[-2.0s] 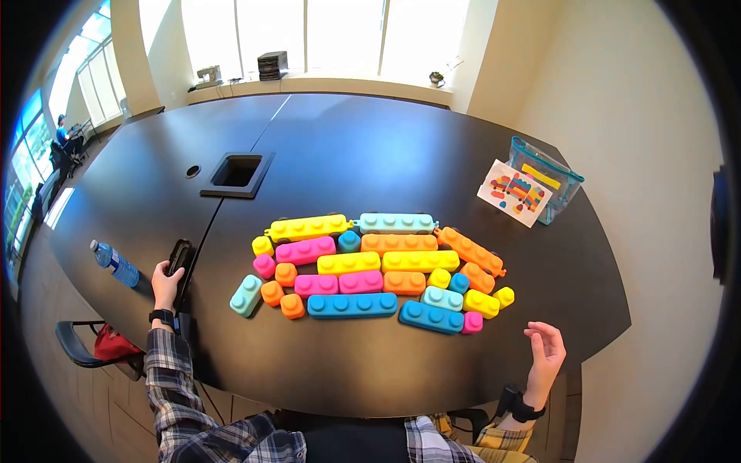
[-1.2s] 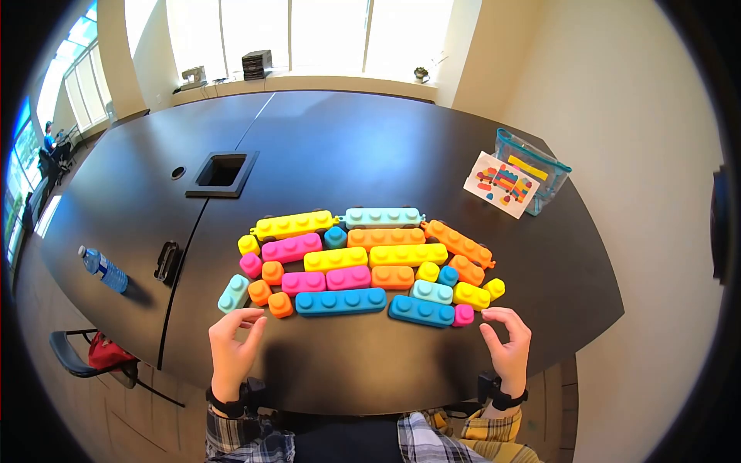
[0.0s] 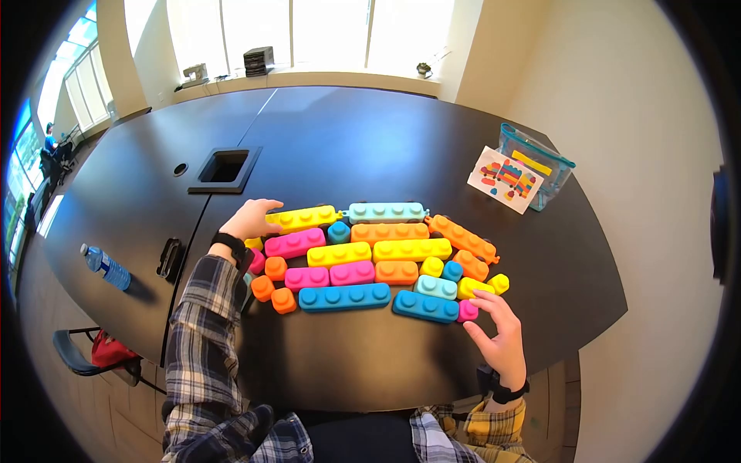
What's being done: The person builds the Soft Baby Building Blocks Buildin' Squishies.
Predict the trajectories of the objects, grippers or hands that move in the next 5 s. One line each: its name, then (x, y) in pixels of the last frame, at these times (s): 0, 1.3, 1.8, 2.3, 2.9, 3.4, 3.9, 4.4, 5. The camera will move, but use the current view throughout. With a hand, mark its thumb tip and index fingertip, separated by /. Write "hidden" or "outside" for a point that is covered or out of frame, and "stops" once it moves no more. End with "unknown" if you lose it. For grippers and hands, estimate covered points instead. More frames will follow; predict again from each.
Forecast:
yellow wheeled base block: (301, 219) (376, 335) stops
pink one-stud block: (256, 262) (256, 262) (256, 262) (256, 262) (256, 262) (256, 262) (254, 260) (249, 251) (335, 331)
left hand: (277, 222)/(280, 197) (350, 347)/(362, 319) (334, 350)/(338, 313) (339, 349)/(344, 313) (337, 351)/(342, 315) (338, 350)/(342, 314) (249, 255)/(240, 237) (251, 263)/(246, 242) (329, 342)/(338, 317)
right hand: (463, 323)/(473, 299) (420, 348)/(422, 323) (416, 340)/(414, 323) stops

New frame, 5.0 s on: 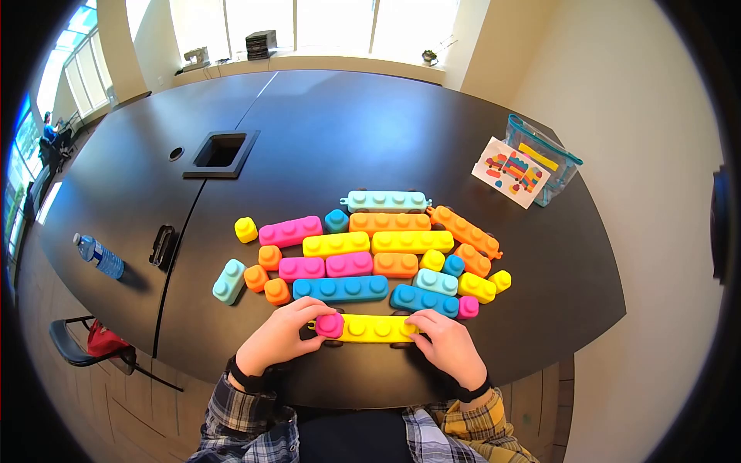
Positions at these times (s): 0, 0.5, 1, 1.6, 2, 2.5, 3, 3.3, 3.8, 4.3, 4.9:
pink three-stud block: (291, 230) (291, 230) (291, 230) (291, 230) (293, 232) (292, 221) (376, 312) (388, 325) (383, 327) stops
left hand: (322, 337)/(333, 311) (326, 337)/(334, 312) (328, 337)/(334, 312) (324, 325)/(327, 293) (275, 230)/(268, 220) (275, 221)/(264, 209) (353, 323)/(354, 292) (332, 336)/(333, 308) (335, 333)/(332, 310) (333, 332)/(329, 311) (329, 329)/(325, 308)

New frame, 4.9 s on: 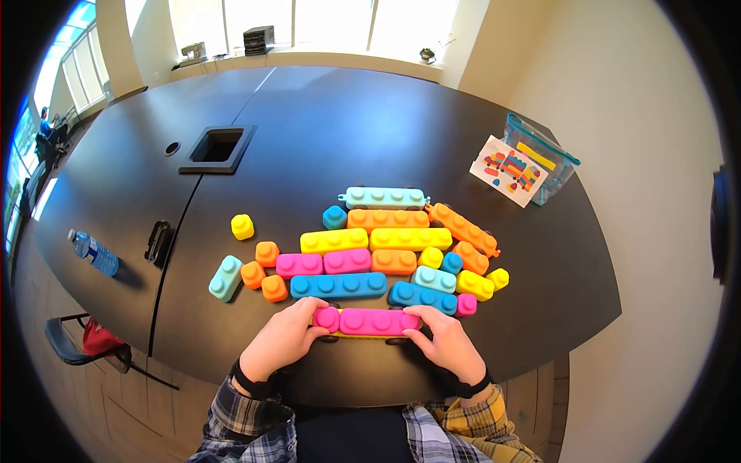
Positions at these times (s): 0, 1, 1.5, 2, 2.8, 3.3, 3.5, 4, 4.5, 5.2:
yellow one-stud block: (242, 227) (243, 226) (341, 296) (348, 319) stops
light blue two-stud block: (434, 279) (434, 279) (434, 279) (434, 279) (434, 279) (434, 279) (435, 278) (424, 285) (398, 317) (397, 318)
left hand: (327, 326)/(324, 305) (237, 231)/(239, 212) (334, 310)/(343, 277) (342, 335)/(351, 303) (349, 332)/(354, 304) (338, 332)/(341, 296) (330, 330)/(333, 304) (331, 329)/(334, 307) unknown

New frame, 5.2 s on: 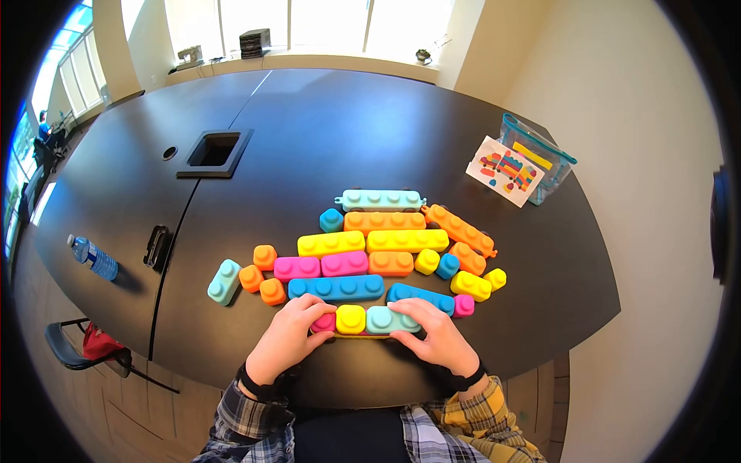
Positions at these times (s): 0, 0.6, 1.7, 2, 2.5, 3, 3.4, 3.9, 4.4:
yellow wheeled base block: (365, 336) (366, 336) (362, 337) (369, 337) (381, 336) (360, 336) (360, 337) (375, 337) (366, 336)
pink one-stud block: (324, 322) (325, 322) (319, 321) (316, 318) (310, 314) (318, 322) stops
light blue two-stud block: (394, 319) (394, 320) (390, 319) (395, 319) (402, 318) (401, 319) (402, 319) (409, 317) hidden
orange one-stud block: (251, 278) (251, 278) (305, 291) (379, 317) (378, 317) (377, 318) (377, 317) (380, 327) (378, 317)
orange one-stud block: (272, 292) (272, 292) (272, 292) (272, 292) (272, 292) (274, 290) (278, 284) (388, 300) (411, 316)
left hand: (330, 332)/(333, 307) (331, 332)/(333, 308) (300, 305)/(305, 271) (369, 331)/(381, 299) (371, 332)/(381, 302) (288, 298)/(281, 264) (278, 298)/(275, 270) (381, 322)/(385, 276) (334, 334)/(340, 303)
right hand: (391, 332)/(390, 304) (405, 330)/(407, 302) (402, 329)/(405, 302) unknown

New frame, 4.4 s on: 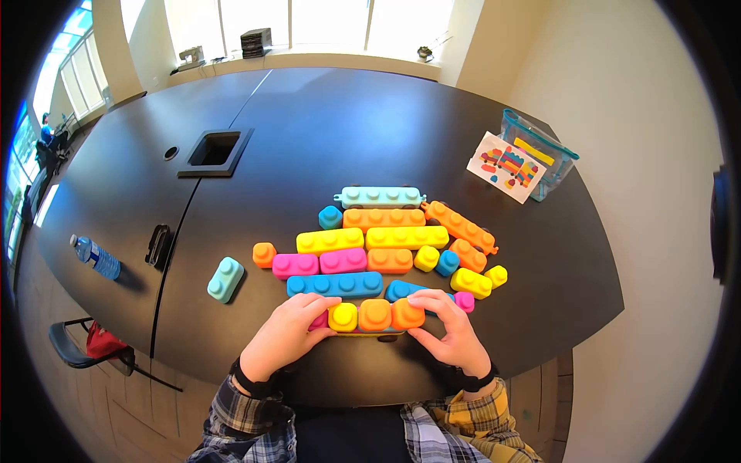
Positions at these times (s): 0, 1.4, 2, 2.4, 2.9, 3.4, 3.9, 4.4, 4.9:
yellow wheeled base block: (364, 333) (363, 334) (296, 228) (294, 215) (293, 222) (286, 224) stops
pink one-stud block: (320, 319) hidden hidden hidden hidden (250, 219) stops
yellow one-stud block: (343, 317) (348, 317) (261, 211) (270, 196) (269, 206) stops
orange one-stud block: (375, 315) (380, 314) (282, 186) (290, 177) (288, 190) stops
orange one-stud block: (408, 314) (411, 314) (313, 174) (313, 170) (312, 183) stops
light blue wheeled base block: (381, 197) (381, 197) (381, 197) (381, 197) (381, 197) (376, 197) (377, 199) (382, 241) (361, 324)
left hand: (332, 331)/(337, 300) (336, 333)/(346, 296) (271, 235)/(260, 200) (268, 222)/(262, 191) (271, 231)/(267, 186) (301, 293)/(293, 275) (318, 312)/(314, 296) (305, 307)/(295, 269) (329, 334)/(331, 300)
right hand: (410, 330)/(409, 297) (397, 332)/(399, 301) (398, 310)/(405, 269) (392, 320)/(391, 297) (421, 274)/(423, 247) (398, 197)/(396, 185) (400, 204)/(389, 187) (415, 260)/(404, 224) (389, 340)/(381, 309)

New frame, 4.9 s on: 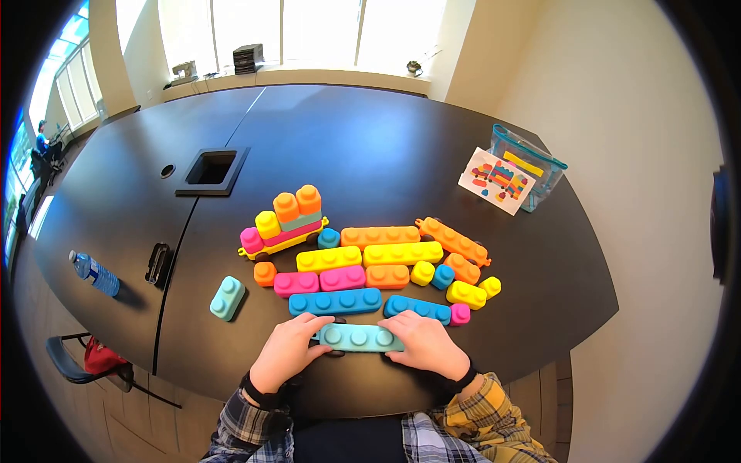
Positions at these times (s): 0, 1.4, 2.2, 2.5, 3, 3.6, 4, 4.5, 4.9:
orange four-stud block: (381, 236) (381, 236) (381, 236) (380, 234) (386, 268) (372, 333) stops
right hand: (390, 352)/(381, 323) (405, 337)/(407, 319) (410, 235)/(411, 226) (411, 231)/(413, 224) (432, 273)/(436, 257) (411, 333)/(414, 316) stops

